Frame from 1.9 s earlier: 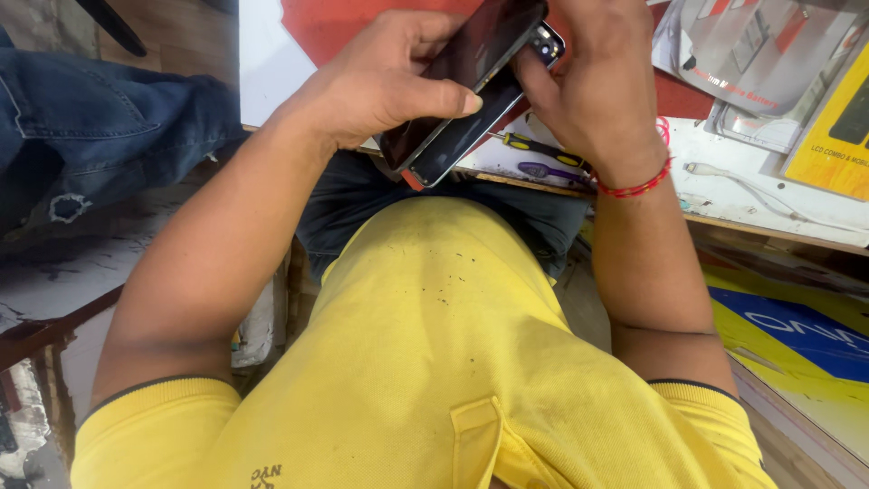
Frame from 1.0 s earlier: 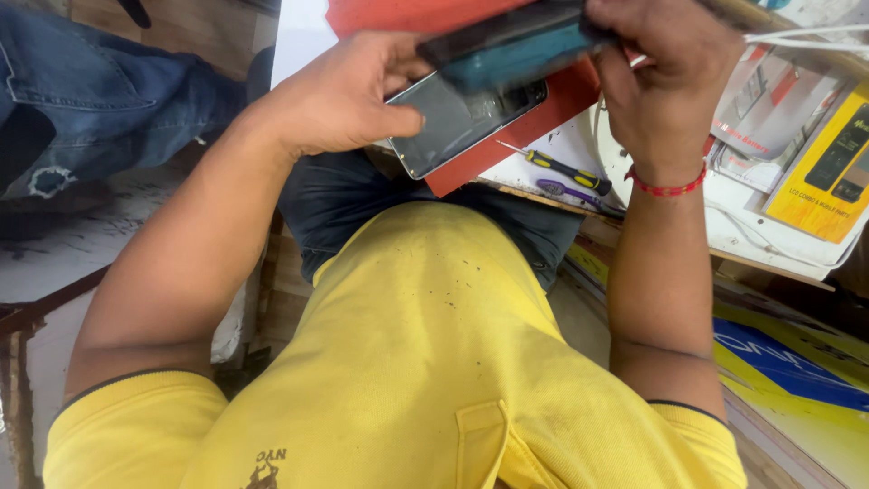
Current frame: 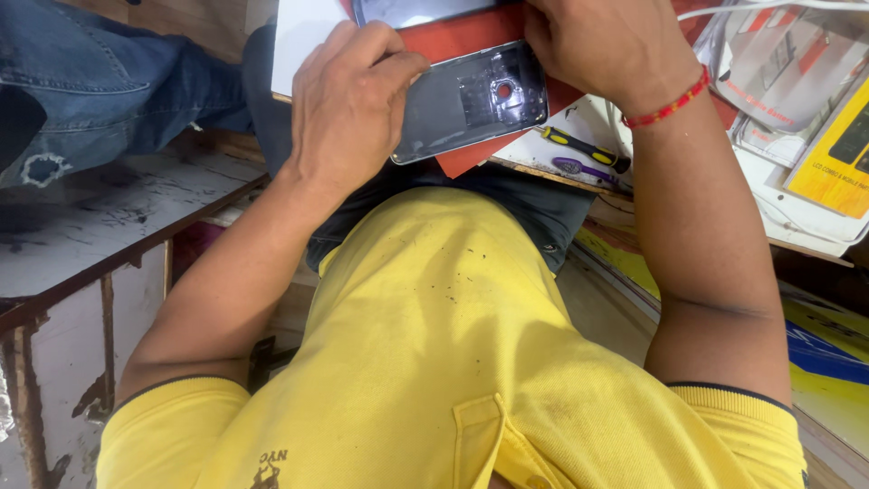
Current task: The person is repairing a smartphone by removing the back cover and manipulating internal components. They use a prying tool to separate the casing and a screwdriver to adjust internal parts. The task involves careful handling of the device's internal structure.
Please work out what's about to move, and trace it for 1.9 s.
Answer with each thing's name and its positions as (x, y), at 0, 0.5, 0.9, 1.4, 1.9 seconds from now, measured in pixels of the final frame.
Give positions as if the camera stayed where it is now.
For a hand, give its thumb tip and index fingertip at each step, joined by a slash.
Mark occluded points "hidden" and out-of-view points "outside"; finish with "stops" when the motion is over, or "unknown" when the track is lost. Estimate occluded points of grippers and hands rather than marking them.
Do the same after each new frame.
phone back cover with light blue rim: (464, 102) (472, 102) (475, 100) (482, 105) (474, 100)
left hand: (407, 74)/(422, 65) (460, 56)/(468, 46) (467, 55)/(470, 46) (469, 54)/(474, 46) (466, 51)/(468, 40)
right hand: (548, 15)/(544, 11) (516, 49)/(506, 43) (520, 43)/(507, 42) (523, 51)/(501, 43) (508, 45)/(497, 37)

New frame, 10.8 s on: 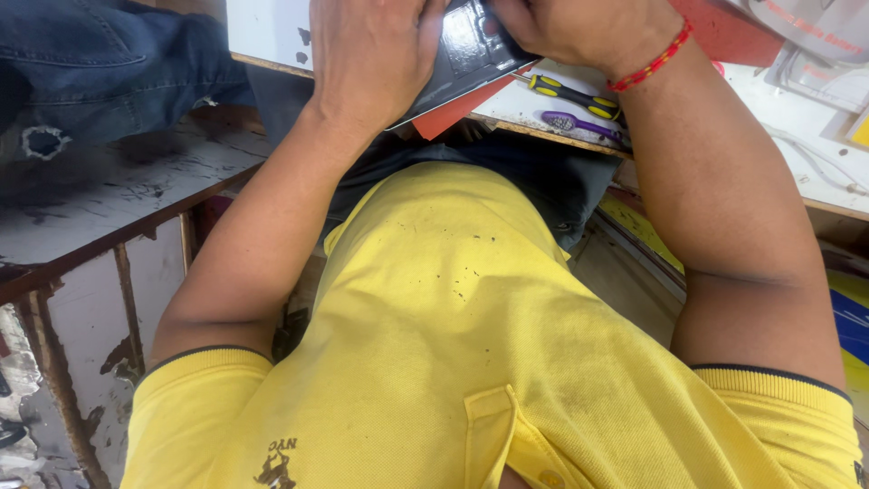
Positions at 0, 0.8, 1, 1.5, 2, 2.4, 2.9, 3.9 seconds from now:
left hand: (437, 2)/outside (443, 6)/outside (442, 16)/outside (436, 30)/(431, 16) (445, 23)/(445, 14) (406, 30)/(400, 20) (408, 30)/(404, 20) unknown

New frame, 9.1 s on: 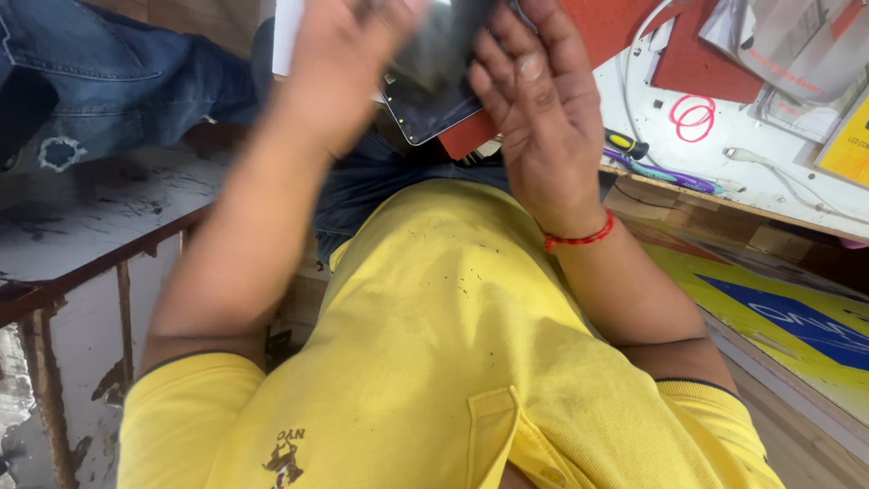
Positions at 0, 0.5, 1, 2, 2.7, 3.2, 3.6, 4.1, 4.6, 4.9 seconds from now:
smartphone body with cracked black screen: (441, 48) (527, 100) (525, 64) (501, 63) (479, 72) (476, 167) (464, 175) (477, 182) (479, 180) (482, 176)
phone back cover with light blue rim: (434, 114) (464, 63) (477, 51) (495, 67) (477, 75) (476, 149) (463, 162) (468, 164) (478, 165) (481, 162)
left hand: outside (428, 48)/(429, 21) (443, 80)/(451, 59) (473, 140)/(447, 83) (477, 141)/(468, 114) (444, 145)/(451, 136) (427, 170)/(437, 157) (447, 169)/(457, 157) (445, 173)/(452, 158) (439, 170)/(447, 156)
right hand: (534, 64)/(540, 13) (536, 117)/(580, 57) (519, 103)/(617, 19) (490, 91)/(555, 17) (496, 139)/(500, 135) (507, 183)/(510, 167) (526, 189)/(514, 156) (518, 176)/(493, 166) (515, 192)/(489, 163) (524, 182)/(508, 145)

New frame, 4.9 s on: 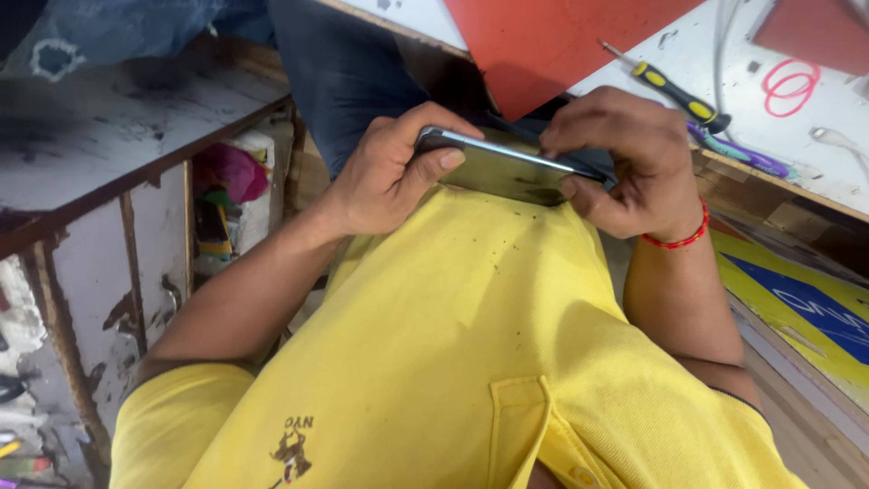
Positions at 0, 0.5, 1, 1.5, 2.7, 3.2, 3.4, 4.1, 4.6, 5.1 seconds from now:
smartphone body with cracked black screen: (508, 168) (509, 91) (563, 31) (519, 35) (518, 42) (530, 36) (545, 36) (607, 33) (540, 14) (531, 35)
phone back cover with light blue rim: (508, 152) (486, 137) (546, 6) (516, 23) (519, 33) (531, 29) (546, 29) (610, 24) outside (532, 27)
left hand: (460, 157)/(470, 141) (435, 76)/outside (499, 99)/(493, 77) (479, 51)/(487, 14) (496, 48)/(500, 10) (490, 56)/(499, 18) (508, 69)/(516, 15) (608, 48)/outside (492, 15)/outside (503, 45)/(500, 13)
right hand: (554, 178)/(541, 138) (553, 135)/(535, 105) (520, 136)/(566, 70) (552, 34)/(569, 5) (546, 40)/(562, 12) (578, 46)/(597, 6) (581, 42)/(597, 13) (620, 49)/outside (571, 51)/(589, 21) (571, 48)/(575, 19)

